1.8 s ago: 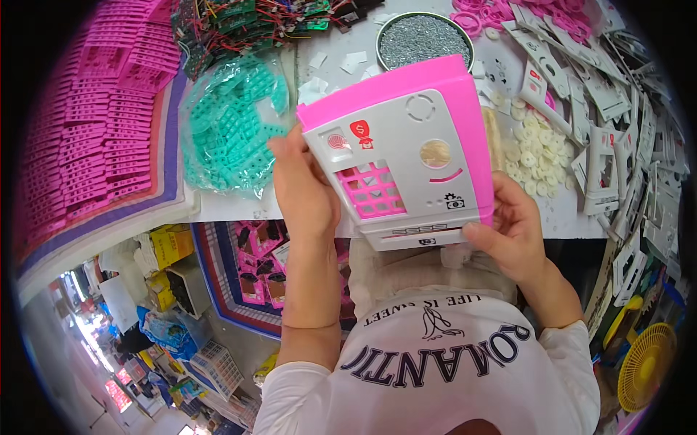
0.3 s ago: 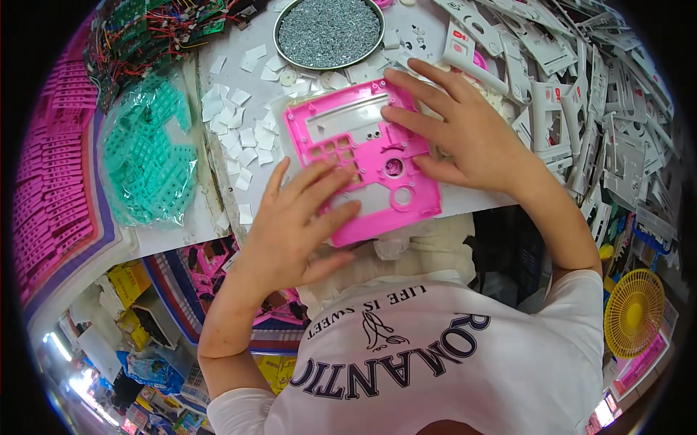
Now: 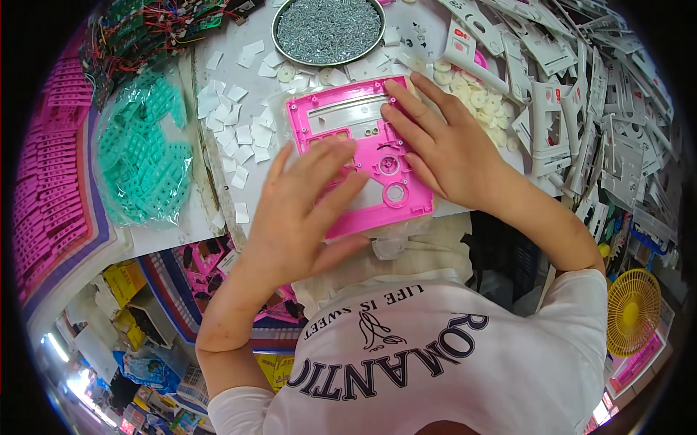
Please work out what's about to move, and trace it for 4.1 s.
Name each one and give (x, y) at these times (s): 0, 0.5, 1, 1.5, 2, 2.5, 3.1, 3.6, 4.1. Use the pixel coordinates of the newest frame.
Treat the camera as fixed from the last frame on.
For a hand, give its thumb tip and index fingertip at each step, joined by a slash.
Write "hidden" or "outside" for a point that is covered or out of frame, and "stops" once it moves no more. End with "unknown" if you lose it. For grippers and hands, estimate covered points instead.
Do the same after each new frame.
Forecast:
gray electric screwdriver: hidden hidden outside outside outside outside (575, 213) (575, 209) (581, 213)
left hand: (358, 237)/(364, 176) (364, 233)/(376, 173) (369, 231)/(379, 173) (372, 231)/(378, 175) (328, 60)/(314, 43) (366, 71)/(349, 69) (389, 187)/(389, 183) (391, 178)/(386, 177) (390, 176)/(384, 176)
right hand: (410, 156)/(391, 111) (426, 54)/(427, 45) (405, 161)/(406, 156) (396, 160)/(399, 152) (400, 156)/(412, 137) unknown

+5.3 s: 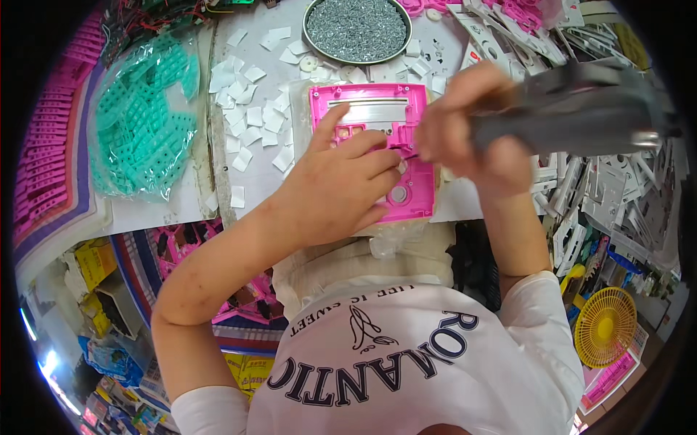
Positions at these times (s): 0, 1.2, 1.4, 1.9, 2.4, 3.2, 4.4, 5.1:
gray electric screwdriver: (566, 117) (581, 20) stops
teal rubber keypad: hidden (180, 74) (290, 165) (334, 254) (338, 153) (338, 173) (335, 149) (345, 143)
left hand: (379, 203)/(393, 181) (181, 94)/(173, 68) (274, 177)/(249, 158) (337, 212)/(328, 188) (285, 202)/(282, 178) (329, 232)/(319, 188) (283, 195)/(280, 164) unknown
right hand: (500, 156)/(450, 104) (562, 149)/(593, 122) (400, 197)/(397, 151) (377, 259)/(370, 257) (352, 144)/(350, 126) (363, 174)/(357, 154) (356, 243)/(334, 158) (392, 222)/(382, 172)

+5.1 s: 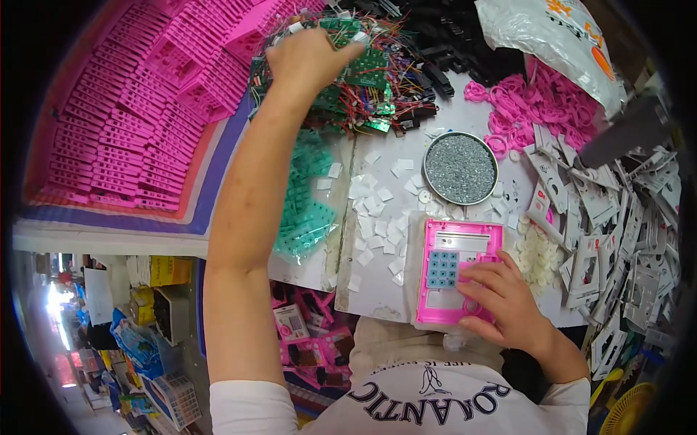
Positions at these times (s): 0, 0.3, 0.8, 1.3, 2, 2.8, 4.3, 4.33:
brown and green circuit board with wires: (346, 38) (355, 27) (451, 190) (420, 290) (393, 269) (393, 279) (411, 272) (413, 268)
left hand: (347, 48)/(325, 49) (326, 32)/(327, 40) (442, 254)/(453, 246) (391, 316)/(386, 302) (387, 279)/(394, 258) (388, 292)/(395, 261) (397, 281)/(411, 254) (398, 278)/(412, 252)
right hand: (462, 323)/(462, 288) (478, 321)/(479, 294) (468, 218)/(448, 193) (439, 251)/(417, 265) (456, 265)/(451, 261) (433, 283)/(421, 294) (463, 277)/(455, 264) (479, 276)/(470, 268)

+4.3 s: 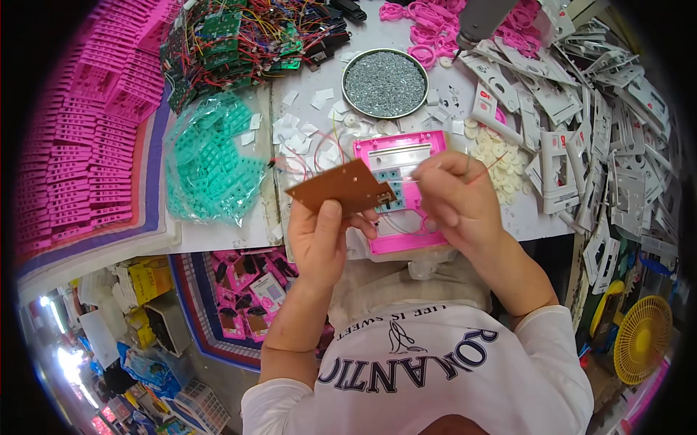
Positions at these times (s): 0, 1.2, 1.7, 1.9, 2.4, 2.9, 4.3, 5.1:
gray electric screwdriver: (487, 15) (487, 15) (487, 15) (487, 15) (487, 15) (487, 15) (487, 15) (526, 135)
brown and green circuit board with wires: (341, 188) (409, 222) (407, 291) (395, 286) (402, 260) (399, 191) (390, 190) (393, 190)
left hand: (327, 203)/(340, 173) (392, 227)/(408, 209) (387, 305)/(397, 286) (392, 302)/(398, 282) (397, 283)/(408, 260) (399, 285)/(402, 238) (389, 95)/(380, 92) (406, 193)/(403, 160)
right hand: (421, 182)/(409, 175) (449, 256)/(455, 240) (442, 334)/(372, 270) (436, 323)/(375, 261) (424, 252)/(399, 224) (401, 181)/(380, 166) (416, 230)/(404, 191) (502, 157)/(469, 87)

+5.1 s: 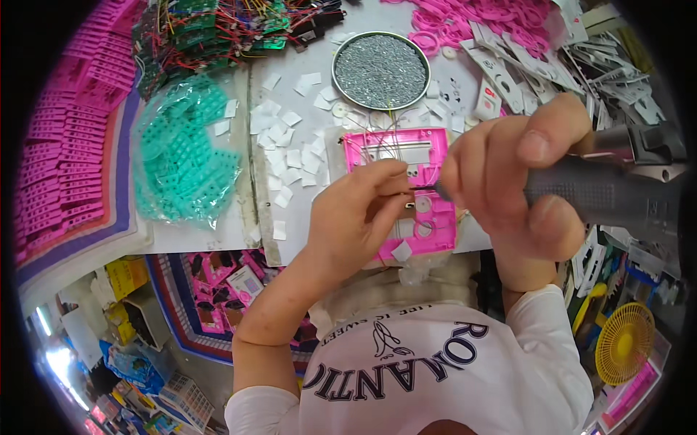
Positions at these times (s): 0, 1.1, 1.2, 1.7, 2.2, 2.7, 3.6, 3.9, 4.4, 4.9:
gray electric screwdriver: (588, 187) (593, 163) (599, 159) (560, 157) (538, 148) (570, 180) (552, 197) (532, 227) (561, 231) (541, 187)
left hand: (402, 198)/(401, 163) (421, 174)/(439, 154) (426, 171)/(442, 151) (366, 77)/(364, 67) (385, 95)/(359, 105) (393, 210)/(376, 202) (376, 62)/(363, 63) (377, 69)/(362, 70) (374, 221)/(370, 215) (370, 213)/(350, 186)
right hand: (556, 206)/(524, 104) (568, 175)/(544, 96) (583, 180)/(561, 95) (480, 168)/(459, 108) (414, 167)/(419, 137) (462, 201)/(452, 132) (442, 228)/(443, 172) (399, 255)/(411, 213) (429, 294)/(418, 227) (367, 220)/(381, 168)

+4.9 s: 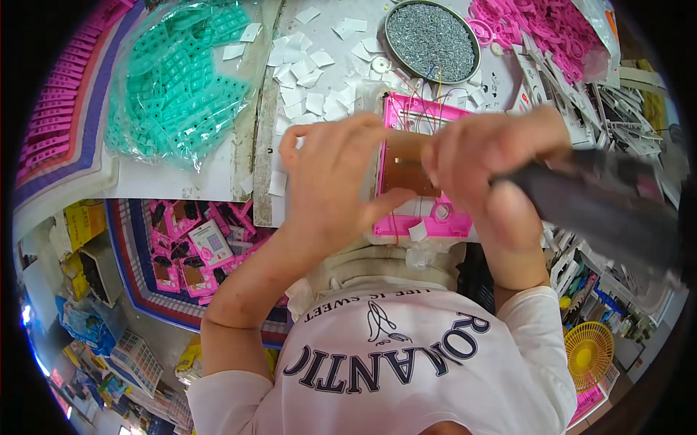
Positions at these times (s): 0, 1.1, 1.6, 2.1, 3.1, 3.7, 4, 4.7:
gray electric screwdriver: (588, 207) hidden hidden (629, 107) stops
left hand: (395, 184)/(386, 148) (363, 243)/(368, 229) (384, 177)/(390, 170) (395, 180)/(396, 173) (393, 193)/(397, 187) (391, 186)/(392, 181) (399, 181)/(396, 180) (400, 186)/(409, 173)
right hand: (492, 199)/(492, 143) (427, 236)/(420, 217) (412, 173)/(411, 162) (414, 182)/(420, 173) (418, 202)/(424, 192) (414, 209)/(417, 192) (413, 224)/(411, 205) (419, 227)/(407, 211)

